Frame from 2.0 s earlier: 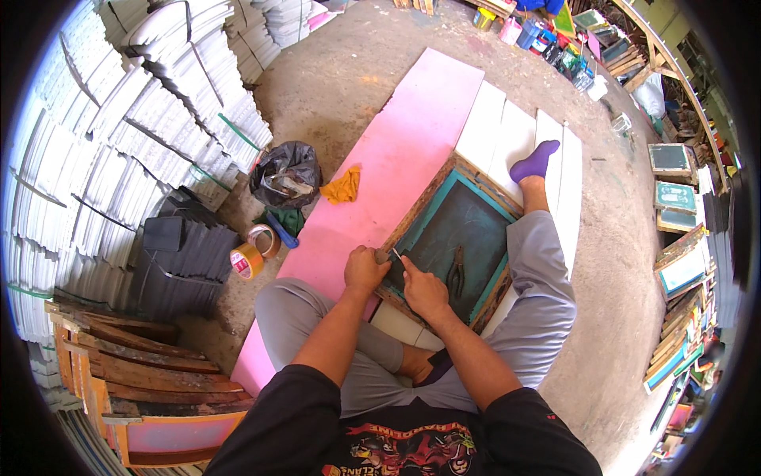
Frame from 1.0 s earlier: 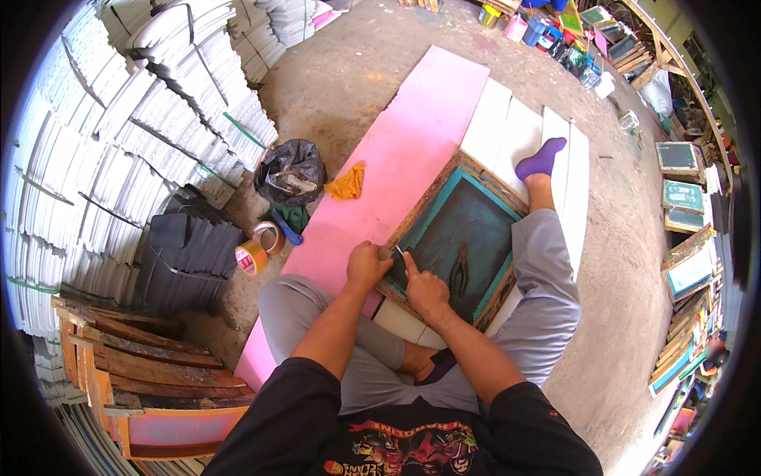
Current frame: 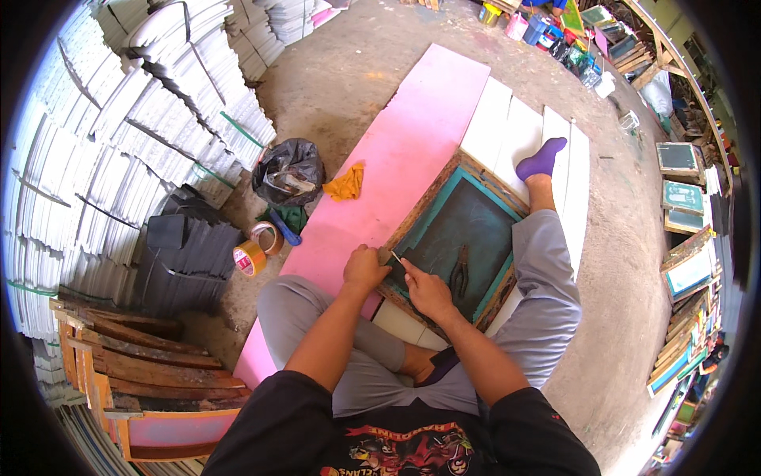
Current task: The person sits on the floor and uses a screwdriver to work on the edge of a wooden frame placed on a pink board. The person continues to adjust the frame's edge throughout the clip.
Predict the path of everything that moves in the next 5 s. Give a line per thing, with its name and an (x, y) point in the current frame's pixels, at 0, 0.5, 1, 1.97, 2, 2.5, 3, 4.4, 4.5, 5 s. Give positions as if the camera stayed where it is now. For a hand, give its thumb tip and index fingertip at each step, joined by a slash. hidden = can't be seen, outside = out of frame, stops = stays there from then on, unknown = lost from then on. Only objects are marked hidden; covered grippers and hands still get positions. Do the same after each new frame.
wooden screen-printing frame with teal mesh: (455, 243) (455, 243) (456, 243) (455, 242) (455, 243) (456, 242) (454, 243) (459, 241) (460, 240) (451, 220)
red-handled screwdriver: (404, 267) (404, 262) (405, 263) (400, 264) (401, 264) (402, 264) (402, 266) (431, 262) (438, 264) (475, 255)
left hand: (389, 269)/(376, 258) (386, 270)/(373, 262) (383, 269)/(371, 262) (381, 269)/(369, 260) (381, 269)/(370, 260) (384, 268)/(371, 261) (382, 267)/(370, 259) (396, 257)/(383, 245) (397, 254)/(384, 242) (385, 244)/(370, 240)
right hand: (407, 275)/(405, 257) (405, 275)/(405, 259) (410, 277)/(406, 259) (404, 275)/(402, 259) (404, 275)/(403, 258) (402, 275)/(403, 259) (399, 270)/(399, 255) (421, 277)/(437, 254) (427, 280)/(443, 258) (470, 271)/(479, 261)

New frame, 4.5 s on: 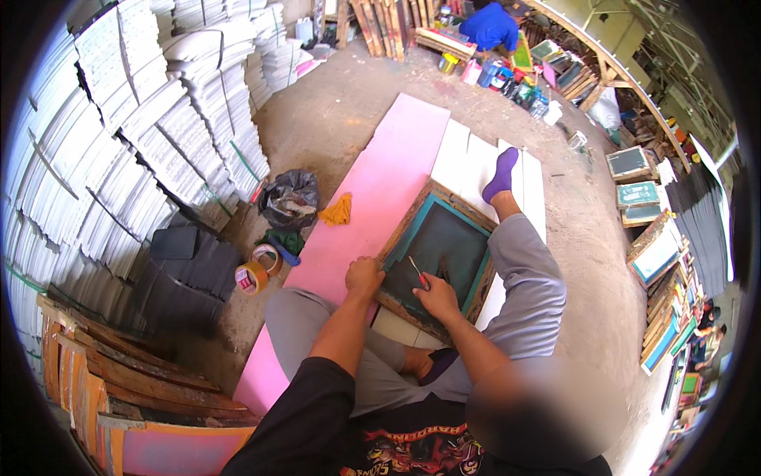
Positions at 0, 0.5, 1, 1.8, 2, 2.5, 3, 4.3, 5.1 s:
wooden screen-printing frame with teal mesh: (436, 256) (428, 239) (424, 241) (439, 240) (438, 241) (437, 236) (439, 242) (428, 236) (432, 237)
red-handled screwdriver: (421, 277) (453, 268) (470, 261) (485, 265) (490, 265) (459, 252) (406, 243) stops
dark metal pliers: (444, 269) (444, 269) (444, 269) (444, 269) (444, 269) (444, 269) (444, 269) (494, 276) (466, 313)
left hand: (383, 274)/(370, 265) (371, 266)/(357, 264) (372, 278)/(353, 278) (391, 283)/(405, 265) (400, 287)/(409, 270) (440, 305)/(437, 280) (396, 297)/(397, 277) (398, 288)/(399, 268) (430, 297)/(434, 278)
right hand: (413, 290)/(424, 272) (449, 280)/(456, 271) (465, 268)/(471, 263) (481, 273)/(489, 266) (483, 270)/(491, 261) (455, 260)/(460, 250) (405, 255)/(410, 249) (474, 288)/(475, 280) (448, 325)/(449, 323)

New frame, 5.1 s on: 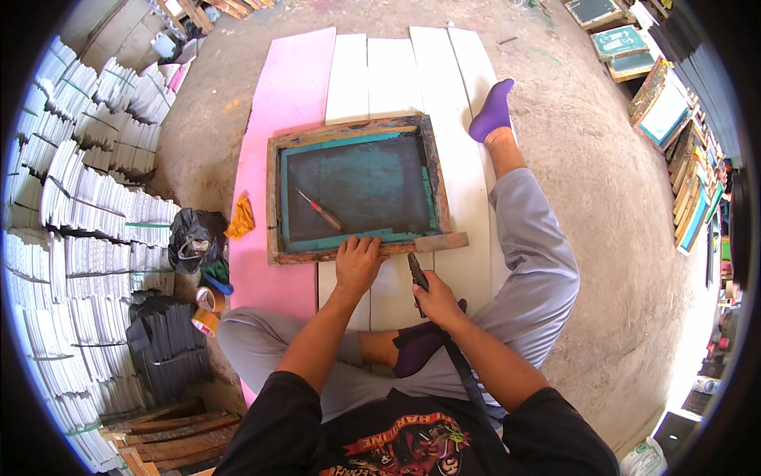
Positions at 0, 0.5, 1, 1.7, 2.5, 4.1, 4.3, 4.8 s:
dark metal pliers: (419, 277) (428, 261) (423, 259) (421, 256) (426, 254) (376, 272) (415, 260) (418, 255)
left hand: (383, 258)/(377, 237) (388, 249)/(381, 230) (390, 249)/(384, 229) (392, 249)/(386, 229) (390, 250)/(383, 230) (282, 275)/(273, 272) (279, 280)/(265, 274) (293, 261)/(289, 254)
right hand: (413, 286)/(416, 281) (422, 271)/(427, 263) (423, 270)/(428, 262) (424, 270)/(430, 263) (429, 263)/(436, 261) (377, 278)/(387, 275) (413, 268)/(424, 264) (418, 265)/(429, 260)

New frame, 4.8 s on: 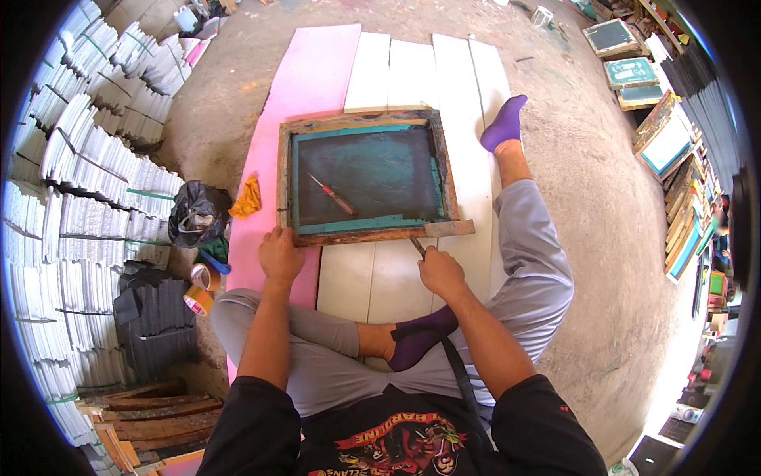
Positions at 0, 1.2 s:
left hand: (295, 246)/(293, 239) (330, 248)/(325, 232)

